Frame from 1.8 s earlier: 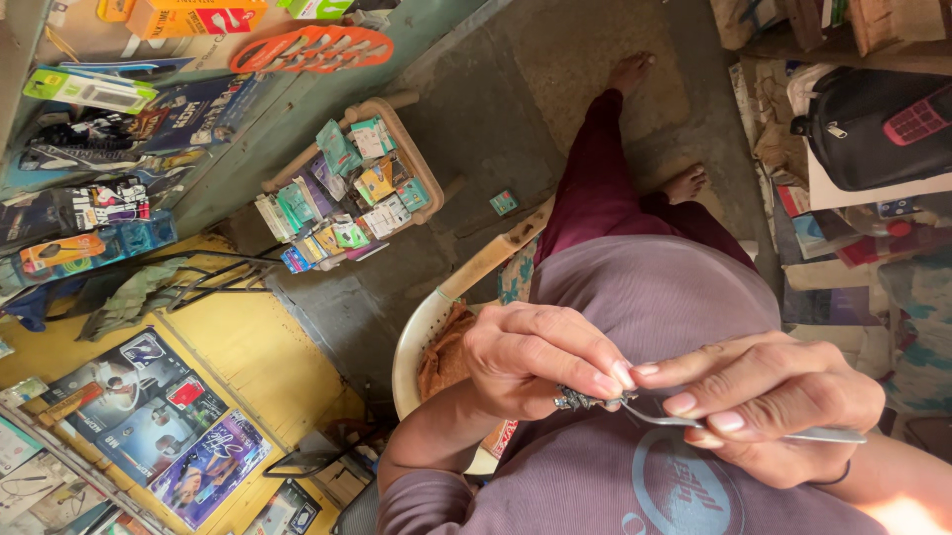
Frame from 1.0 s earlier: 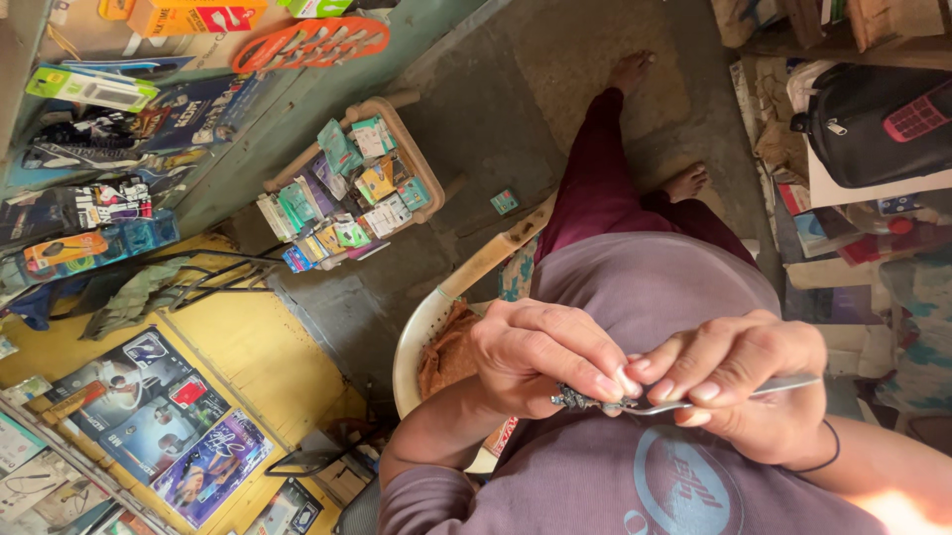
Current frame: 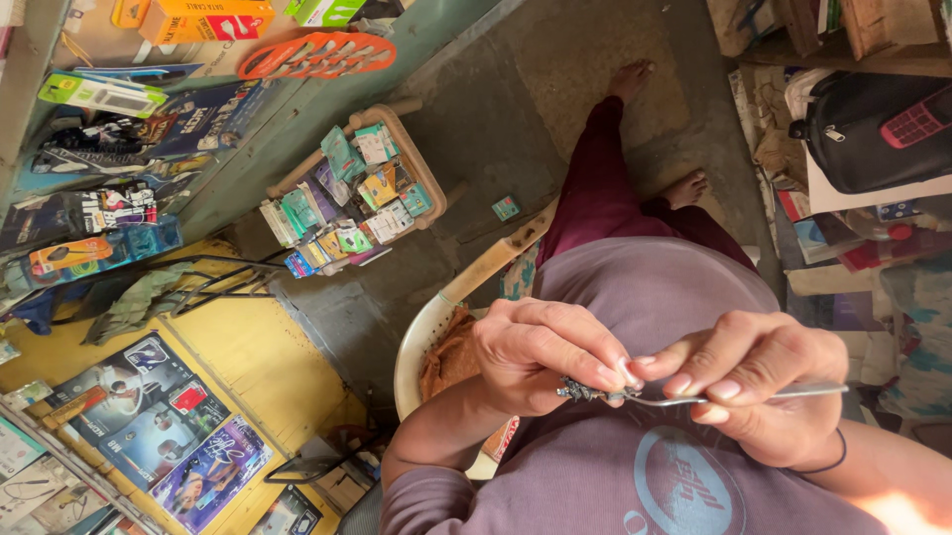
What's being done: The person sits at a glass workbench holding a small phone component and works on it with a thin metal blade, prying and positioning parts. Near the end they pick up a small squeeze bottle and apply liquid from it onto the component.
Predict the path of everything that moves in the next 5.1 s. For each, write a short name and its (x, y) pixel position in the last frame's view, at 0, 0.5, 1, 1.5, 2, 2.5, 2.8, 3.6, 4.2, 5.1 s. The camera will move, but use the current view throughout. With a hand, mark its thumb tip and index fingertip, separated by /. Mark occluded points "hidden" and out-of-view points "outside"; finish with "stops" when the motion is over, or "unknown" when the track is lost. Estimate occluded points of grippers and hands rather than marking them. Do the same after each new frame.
small phone circuit board: (595, 392) (596, 396) (594, 398) (596, 393) (598, 396) (602, 400) (600, 398) (591, 395) (589, 380) (615, 396)
curved metal tweezers: (736, 397) (740, 403) (711, 380) (711, 377) (752, 440) (735, 394) (743, 402) (716, 388) (823, 344) (892, 400)
left hand: (614, 379)/(605, 376) (613, 379)/(605, 379) (611, 380)/(605, 384) (613, 379)/(606, 380) (617, 379)/(609, 381) (615, 393)/(612, 384) (619, 390)/(615, 385) (607, 385)/(604, 381) (607, 377)/(601, 373) (625, 384)/(624, 381)
right hand: (705, 410)/(722, 396) (696, 414)/(714, 401) (694, 405)/(704, 387) (702, 397)/(712, 381) (697, 429)/(735, 422) (714, 418)/(730, 400) (715, 420)/(729, 405) (694, 411)/(704, 394) (830, 360)/(833, 355) (869, 423)/(862, 388)

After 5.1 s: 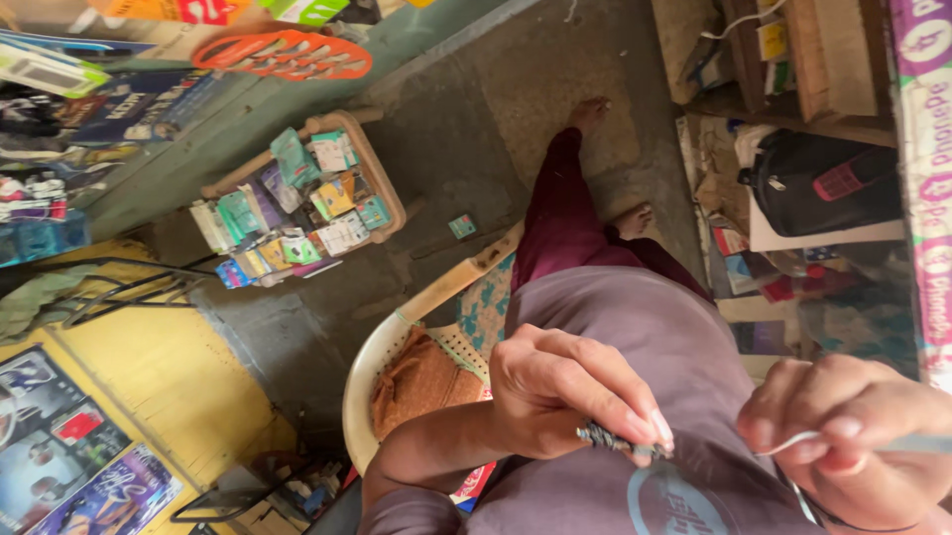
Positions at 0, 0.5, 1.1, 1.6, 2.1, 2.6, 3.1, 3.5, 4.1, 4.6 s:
small phone circuit board: (620, 441) (620, 362) (612, 326) (882, 196) outside outside outside outside outside outside
curved metal tweezers: (863, 440) (775, 456) (745, 441) outside outside outside hidden hidden hidden hidden
left hand: (629, 428)/(631, 426) (603, 328)/(629, 348) (606, 294)/(629, 309) (882, 220)/(939, 187) (924, 154)/outside (947, 129)/outside outside outside outside outside
right hand: (841, 460)/(837, 428) (710, 425)/(741, 401) (686, 384)/(726, 387) (930, 326)/outside outside outside outside outside outside outside

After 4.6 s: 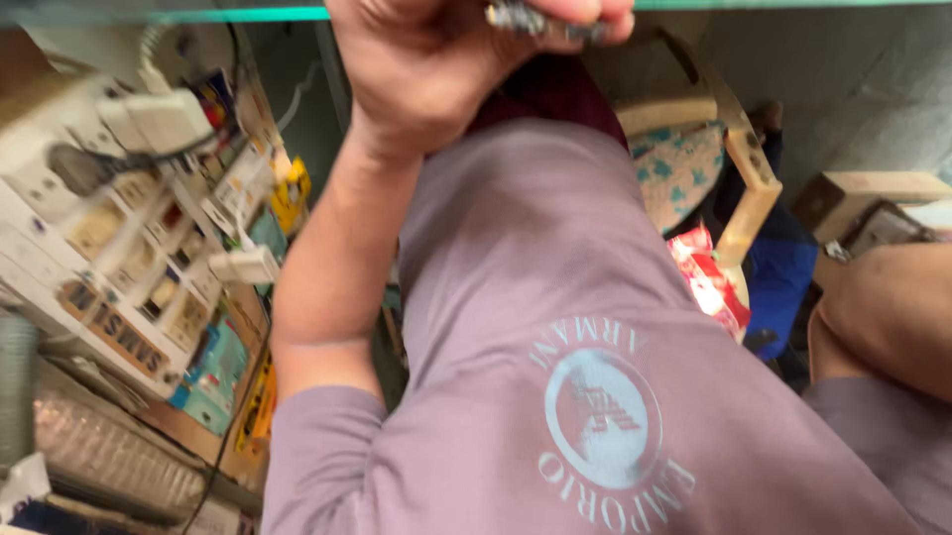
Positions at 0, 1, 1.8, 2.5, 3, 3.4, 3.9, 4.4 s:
small phone circuit board: (546, 22) (534, 57) (389, 267) (387, 306) (399, 312) (407, 303) stops
curved metal tweezers: hidden (767, 169) (553, 265) (484, 350) (535, 349) (585, 319) (523, 364) (524, 365)
left hand: (566, 15)/(567, 5) (538, 27)/(551, 27) (395, 242)/(377, 243) (359, 332)/(395, 282) (378, 331)/(411, 283) (393, 313)/(414, 284) (396, 303)/(420, 282) (385, 333)/(425, 280)
right hand: (912, 364)/(916, 287) (686, 127)/(707, 119) (506, 252)/(487, 244) (467, 335)/(456, 315) (502, 327)/(483, 308) (528, 305)/(515, 293) (496, 331)/(486, 320) (499, 341)/(479, 313)

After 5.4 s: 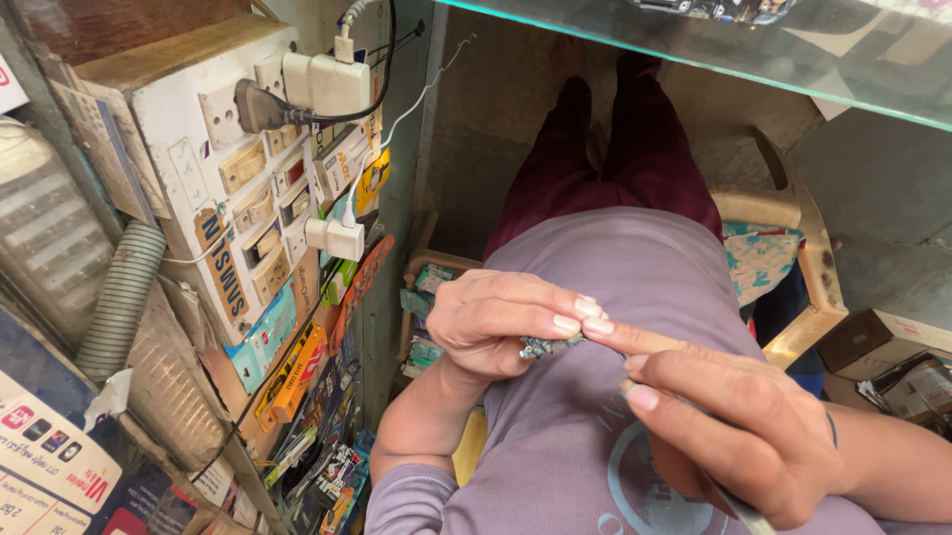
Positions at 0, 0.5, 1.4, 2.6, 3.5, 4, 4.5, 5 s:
small phone circuit board: (552, 345) (556, 340) (561, 333) (565, 336) (579, 382) (572, 361) (578, 355) (581, 385)
curved metal tweezers: (684, 446) (644, 440) (746, 427) (721, 418) (824, 435) (879, 427) (813, 419) (787, 432)
left hand: (547, 339)/(565, 322) (531, 360)/(567, 316) (557, 305)/(571, 313) (560, 320)/(576, 316) (576, 366)/(594, 365) (597, 341)/(589, 353) (594, 332)/(592, 345) (591, 358)/(590, 368)
right hand: (650, 386)/(653, 382) (628, 387)/(620, 377) (661, 363)/(680, 369) (657, 357)/(659, 369) (743, 400)/(789, 412) (737, 389)/(799, 392) (725, 397)/(730, 371) (720, 418)/(731, 408)

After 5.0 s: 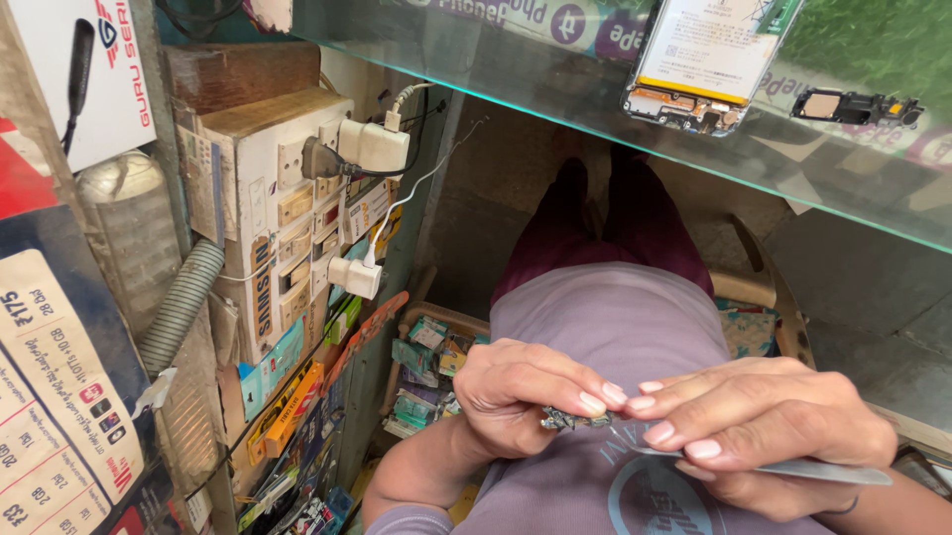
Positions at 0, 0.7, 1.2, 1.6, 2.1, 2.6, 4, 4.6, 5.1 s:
small phone circuit board: (577, 419) (578, 420) (580, 407) (584, 413) (585, 422) (585, 412) (592, 418) (603, 418) (615, 426)
curved metal tweezers: (748, 462) (740, 452) (706, 398) (716, 401) (732, 427) (698, 397) (724, 415) (746, 419) (790, 476)
left hand: (586, 396)/(585, 404) (592, 403)/(585, 404) (595, 387)/(594, 393) (600, 393)/(594, 398) (579, 423)/(596, 406) (592, 396)/(596, 398) (589, 411)/(601, 404) (625, 399)/(621, 403) (627, 398)/(629, 413)
right hand: (694, 451)/(703, 439) (678, 441)/(690, 435) (673, 418)/(682, 404) (693, 418)/(700, 407) (679, 435)/(696, 423) (677, 421)/(685, 405) (688, 426)/(695, 418) (716, 435)/(725, 427) (720, 455)/(747, 466)

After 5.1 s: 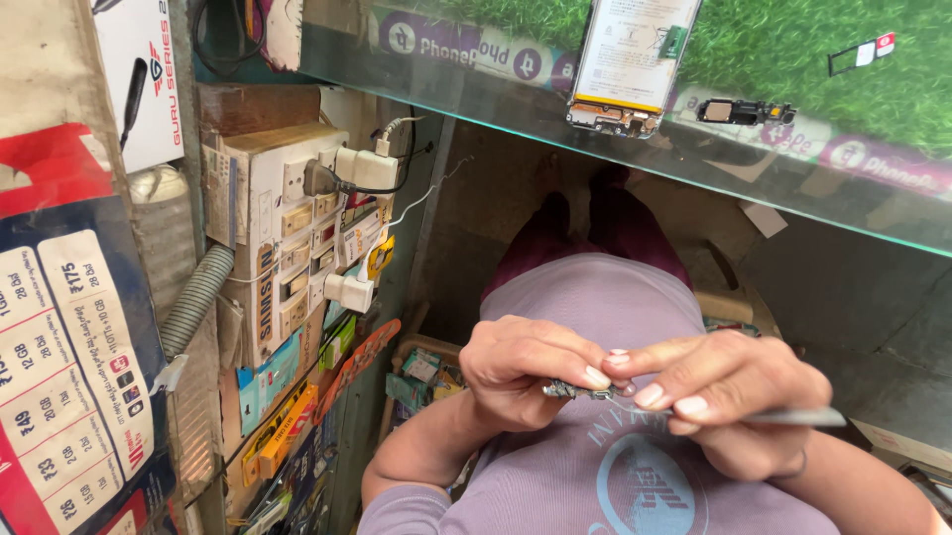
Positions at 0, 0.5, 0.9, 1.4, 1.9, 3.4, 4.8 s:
small phone circuit board: (580, 391) (587, 394) (591, 387) (603, 388) (616, 420) (610, 402) (608, 404)
curved metal tweezers: (726, 416) (718, 388) (713, 374) (734, 356) (777, 388) (830, 472) (774, 399)
left hand: (590, 368)/(590, 375) (602, 373)/(603, 377) (608, 367)/(602, 369) (627, 382)/(621, 380) (643, 422)/(632, 412) (599, 363)/(619, 381) (623, 377)/(620, 387)
right hand: (672, 410)/(689, 408) (674, 403)/(689, 395) (688, 405)/(699, 384) (734, 374)/(734, 355) (775, 418)/(773, 396) (719, 437)/(759, 442) (745, 423)/(752, 404)

